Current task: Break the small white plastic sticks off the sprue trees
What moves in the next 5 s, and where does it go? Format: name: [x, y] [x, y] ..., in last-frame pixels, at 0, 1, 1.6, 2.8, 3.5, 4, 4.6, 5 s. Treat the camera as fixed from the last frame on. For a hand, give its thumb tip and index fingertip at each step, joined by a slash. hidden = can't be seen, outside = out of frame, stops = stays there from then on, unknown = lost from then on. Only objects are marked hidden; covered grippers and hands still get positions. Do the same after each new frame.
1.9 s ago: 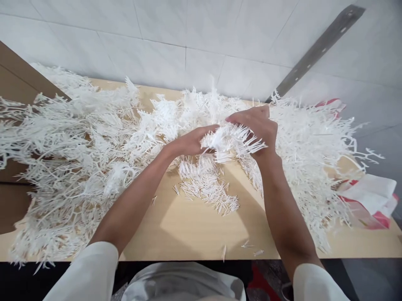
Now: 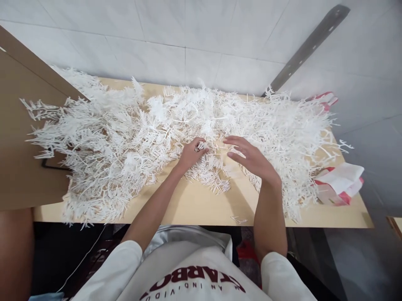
left hand: [208, 149]/[205, 143] [208, 146]/[204, 142] [212, 144]/[205, 142] [211, 144]/[209, 144] [211, 147]/[211, 147] [211, 148]/[211, 150] [212, 143]/[210, 147] [212, 150]/[211, 151]
right hand: [231, 155]/[223, 145] [209, 145]/[208, 145] [210, 147]/[209, 140] [217, 141]/[215, 137] [213, 147]/[211, 148] [216, 148]/[214, 150] [215, 143]/[213, 140] [215, 147]/[213, 149]

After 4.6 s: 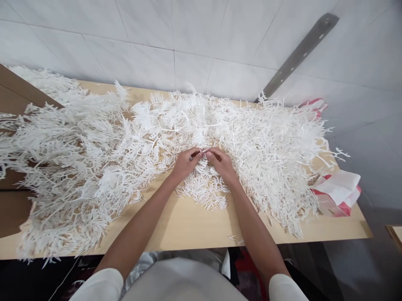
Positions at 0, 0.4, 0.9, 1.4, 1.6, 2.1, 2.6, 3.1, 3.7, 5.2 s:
left hand: [204, 153]/[203, 156] [205, 159]/[204, 161] [204, 152]/[204, 155] [205, 157]/[204, 151] [204, 156]/[203, 152] [199, 149]/[196, 145] [203, 153]/[200, 151] [203, 155]/[204, 152] [202, 150]/[200, 150] [201, 149]/[197, 149]
right hand: [208, 153]/[206, 149] [208, 158]/[206, 159] [207, 154]/[204, 148] [206, 157]/[207, 160] [206, 158]/[207, 161] [213, 151]/[211, 146] [204, 157]/[202, 158] [205, 160]/[202, 163] [204, 158]/[202, 152] [210, 159]/[211, 156]

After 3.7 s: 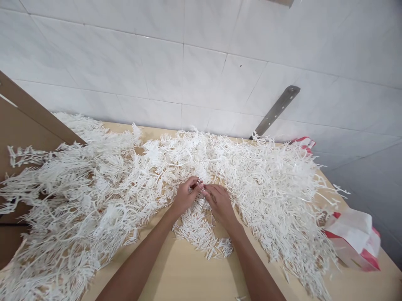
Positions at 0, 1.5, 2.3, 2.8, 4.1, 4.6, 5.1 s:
left hand: [203, 184]/[201, 184] [202, 183]/[199, 182] [204, 185]/[201, 180] [207, 188]/[205, 188] [202, 184]/[197, 183] [208, 190]/[203, 195] [204, 186]/[200, 192]
right hand: [206, 192]/[203, 186] [212, 194]/[212, 191] [202, 193]/[202, 191] [212, 186]/[212, 188] [205, 193]/[205, 188] [208, 190]/[209, 186] [209, 191]/[207, 188]

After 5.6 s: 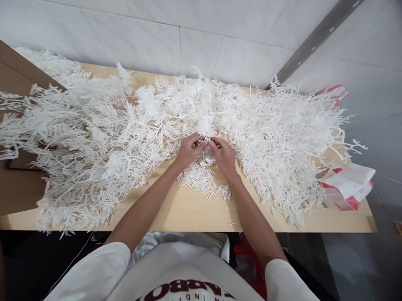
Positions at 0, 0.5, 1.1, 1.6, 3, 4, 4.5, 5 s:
left hand: [210, 141]/[205, 142] [210, 143]/[204, 149] [209, 143]/[201, 149] [206, 142]/[204, 145] [206, 139]/[196, 148] [203, 139]/[194, 146] [200, 138]/[197, 139] [205, 143]/[205, 143]
right hand: [210, 144]/[209, 139] [209, 151]/[211, 158] [208, 153]/[211, 160] [207, 149]/[209, 154] [206, 154]/[209, 162] [205, 149]/[204, 147] [205, 154]/[207, 161] [204, 147]/[205, 143]

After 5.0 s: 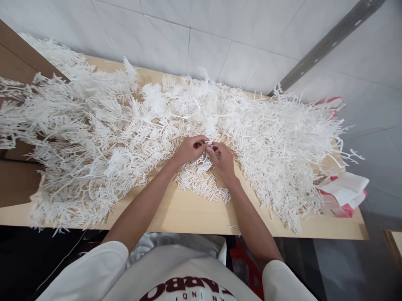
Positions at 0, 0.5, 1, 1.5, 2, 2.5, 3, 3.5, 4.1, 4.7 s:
left hand: [209, 144]/[209, 144] [207, 143]/[204, 145] [204, 135]/[201, 137] [209, 142]/[206, 144] [210, 143]/[208, 143] [210, 148]/[210, 148] stops
right hand: [208, 148]/[208, 144] [207, 150]/[210, 158] [216, 145]/[215, 145] [209, 148]/[210, 156] [215, 144]/[213, 139] [213, 144]/[210, 145] [215, 145]/[213, 146] [211, 144]/[213, 149] [213, 145]/[214, 154] [212, 147]/[215, 157]

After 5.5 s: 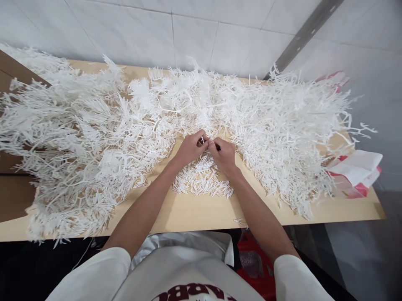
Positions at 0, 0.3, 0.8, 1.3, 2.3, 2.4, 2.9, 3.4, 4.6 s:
white plastic sprue branch with small sticks: [207, 150] [207, 151] [207, 150] [209, 143] [207, 146] [204, 147] [205, 146] [206, 151] [198, 146]
left hand: [209, 141]/[206, 143] [210, 141]/[206, 143] [209, 142]/[207, 142] [207, 133]/[205, 133] [207, 135]/[205, 138] [203, 130]/[201, 133] [208, 135]/[207, 136] [209, 138]/[208, 139] [196, 122]/[193, 124]
right hand: [210, 140]/[213, 150] [211, 141]/[214, 150] [211, 140]/[214, 149] [219, 132]/[214, 131] [216, 138]/[216, 145] [218, 139]/[217, 145] [207, 135]/[205, 140] [211, 138]/[215, 149] [208, 143]/[200, 136]

